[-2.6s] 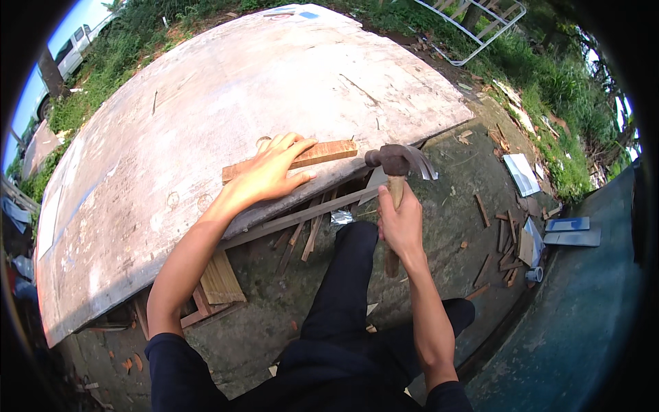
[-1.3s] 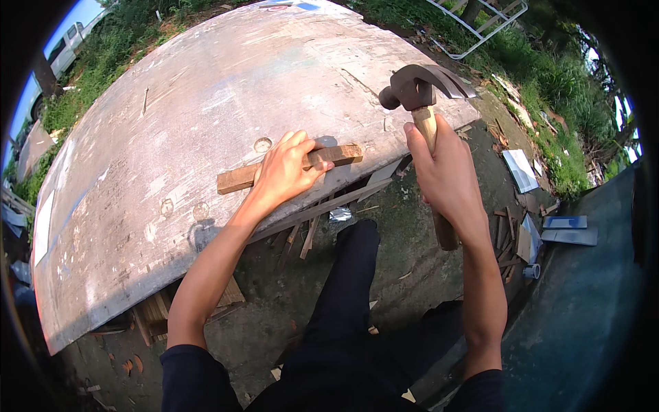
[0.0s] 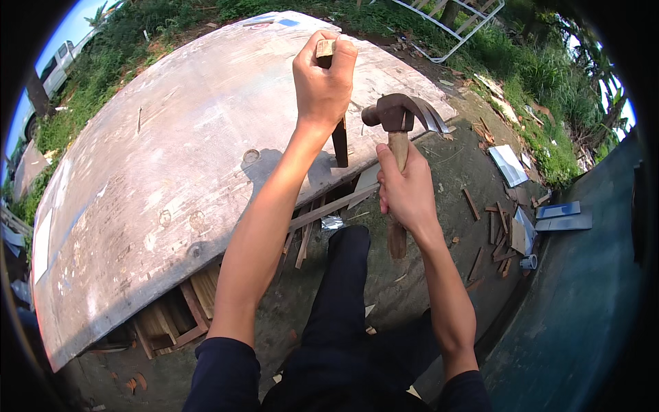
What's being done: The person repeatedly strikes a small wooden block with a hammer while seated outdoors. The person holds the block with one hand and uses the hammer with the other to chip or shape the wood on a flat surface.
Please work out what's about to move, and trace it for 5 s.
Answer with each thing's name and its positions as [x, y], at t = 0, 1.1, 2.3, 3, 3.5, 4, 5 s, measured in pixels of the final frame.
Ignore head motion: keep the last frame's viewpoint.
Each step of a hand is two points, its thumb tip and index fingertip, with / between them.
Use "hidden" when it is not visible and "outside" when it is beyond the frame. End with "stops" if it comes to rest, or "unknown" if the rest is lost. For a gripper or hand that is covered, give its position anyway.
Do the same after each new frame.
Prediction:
claw hammer with wooden handle: [398, 149] [390, 161] [382, 162] [363, 132] [368, 116] [360, 146] [383, 158]
small rectangular wooden block: [334, 103] [353, 103] [277, 168] stops
left hand: [345, 40]/[341, 56] [381, 40]/[371, 54] [333, 177]/[324, 153] stops
right hand: [378, 153]/[381, 163] [374, 162]/[376, 170] [366, 158]/[373, 171] [352, 138]/[370, 138] [353, 133]/[372, 128] [353, 153]/[370, 150] [375, 167]/[387, 166]

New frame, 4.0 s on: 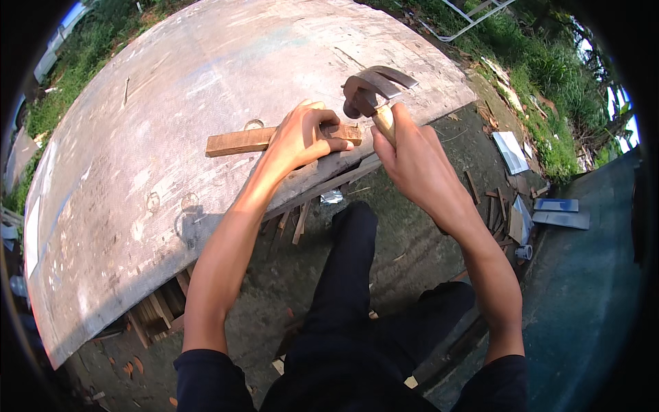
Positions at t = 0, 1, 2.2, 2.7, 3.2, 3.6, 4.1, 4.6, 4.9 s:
claw hammer with wooden handle: [387, 124] [408, 139] [465, 282] [468, 269] [457, 273] [455, 272] [441, 271] [436, 276] [448, 277]
small rectangular wooden block: [283, 139] [286, 137] [442, 255] [432, 265] [423, 263] [421, 256] [434, 225] [433, 221] [428, 224]
left hand: [350, 148]/[337, 125] [349, 150]/[337, 127] [463, 218]/[461, 240] [453, 243]/[447, 265] [446, 251]/[448, 263] [443, 248]/[450, 259] [449, 218]/[442, 226] [443, 223]/[437, 228] [436, 226]/[430, 229]
right hand: [379, 132]/[398, 130] [399, 148]/[411, 148] [461, 275]/[458, 278] [456, 263]/[464, 262] [451, 266]/[458, 262] [451, 265]/[452, 269] [439, 266]/[438, 269] [432, 277]/[438, 272] [437, 275]/[447, 270]

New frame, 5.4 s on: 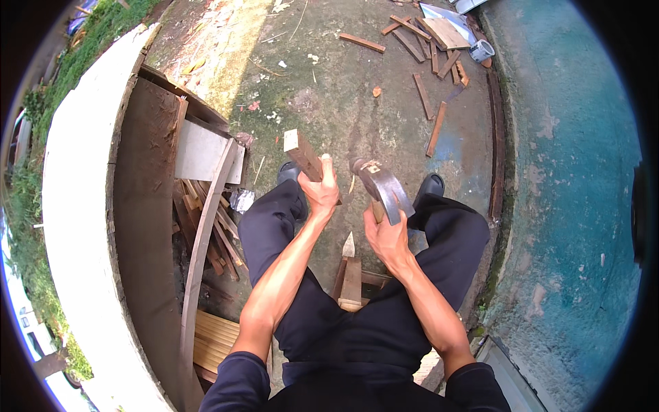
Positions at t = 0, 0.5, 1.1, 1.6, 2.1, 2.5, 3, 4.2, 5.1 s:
claw hammer with wooden handle: [380, 206] [374, 209] [370, 208] [369, 214] [375, 221] [376, 217] [385, 212] [393, 160] [404, 144]
small rectangular wooden block: [312, 165] [309, 166] [316, 174] [317, 175] [313, 171] [313, 171] [313, 178] [328, 108] [335, 132]
left hand: [323, 155]/[321, 166] [325, 156]/[324, 167] [333, 161]/[330, 173] [330, 159]/[328, 169] [329, 160]/[328, 173] [329, 162]/[328, 175] [327, 163]/[325, 178] [344, 99]/[342, 109] [326, 114]/[325, 121]
right hand: [370, 212]/[375, 195] [368, 215]/[372, 199] [366, 219]/[375, 197] [367, 221]/[372, 205] [369, 226]/[376, 214] [371, 227]/[379, 213] [381, 223]/[385, 201] [381, 165]/[384, 146] [383, 150]/[391, 140]

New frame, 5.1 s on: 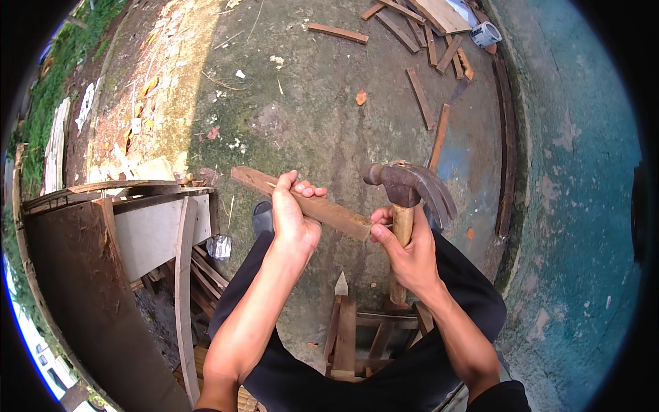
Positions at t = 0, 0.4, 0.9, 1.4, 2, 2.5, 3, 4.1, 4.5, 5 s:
claw hammer with wooden handle: [403, 216] [403, 215] [403, 214] [404, 217] [419, 268] outside outside outside outside outside
small rectangular wooden block: [303, 203] [290, 191] [282, 180] [278, 176] [252, 295] outside [125, 406] [130, 403] [134, 407] [135, 401]
left hand: [289, 169]/[289, 181] [269, 155]/[277, 170] [274, 154]/[289, 160] [287, 153]/[294, 156] [133, 296]/[135, 265] outside [117, 406]/[117, 392] [119, 399]/[116, 387] [127, 402]/[112, 390] [127, 398]/[113, 381]
right hand: [373, 229]/[385, 209] [370, 234]/[382, 206] [374, 226]/[384, 208] [372, 229]/[385, 198] [371, 290]/[396, 257] outside outside outside outside outside

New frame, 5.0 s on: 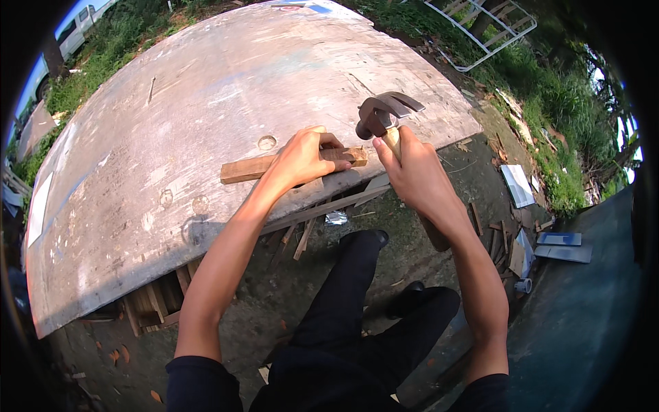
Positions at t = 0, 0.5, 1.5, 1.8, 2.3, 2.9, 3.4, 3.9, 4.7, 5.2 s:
claw hammer with wooden handle: [393, 142] [385, 145] [391, 137] [393, 150] [391, 144] [466, 228] [485, 288] [486, 302] [494, 302] [459, 314]
small rectangular wooden block: [293, 165] [294, 163] [294, 164] [294, 163] [293, 162] [375, 146] [466, 217] [475, 233] [459, 236] [429, 281]
left hand: [348, 168]/[336, 148] [349, 167]/[337, 147] [347, 166]/[337, 149] [347, 167]/[336, 148] [346, 169]/[336, 150] [408, 143]/[403, 135] [482, 225]/[486, 209] [490, 240]/[491, 226] [447, 249]/[433, 237] [420, 287]/[407, 274]
right hand: [377, 141]/[395, 149] [368, 136]/[389, 145] [379, 139]/[399, 141] [379, 146]/[398, 150] [378, 142]/[397, 150] [454, 219]/[451, 231] [475, 280]/[469, 291] [475, 291]/[468, 305] [488, 288]/[477, 300] [464, 339]/[472, 338]

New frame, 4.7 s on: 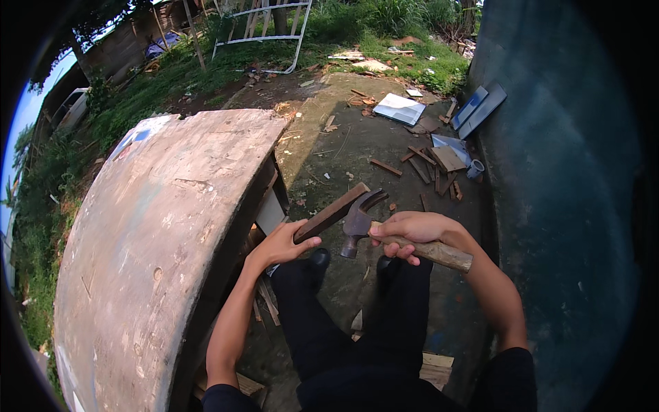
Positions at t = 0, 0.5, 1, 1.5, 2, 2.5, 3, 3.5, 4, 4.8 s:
claw hammer with wooden handle: [391, 236] [406, 260] [401, 266] [397, 272] [397, 267] [387, 249] [385, 257] [386, 264] [382, 273] [352, 221]
small rectangular wooden block: [327, 215] [363, 258] [356, 271] [356, 279] [361, 274] [361, 244] [345, 215] [354, 220] [348, 214] [202, 163]
left hand: [321, 235]/[312, 234] [356, 270]/[344, 269] [350, 292]/[348, 292] [352, 302]/[351, 299] [359, 295]/[360, 292] [364, 269]/[360, 267] [355, 239]/[349, 236] [361, 247]/[355, 243] [359, 242]/[354, 238] [214, 193]/[207, 191]
right hand: [370, 234]/[377, 248] [430, 273]/[440, 265] [420, 268]/[421, 265] [415, 271]/[418, 269] [416, 268]/[418, 266] [397, 258]/[402, 258] [402, 261]/[406, 256] [402, 265]/[406, 259] [401, 270]/[403, 262] [352, 241]/[360, 244]

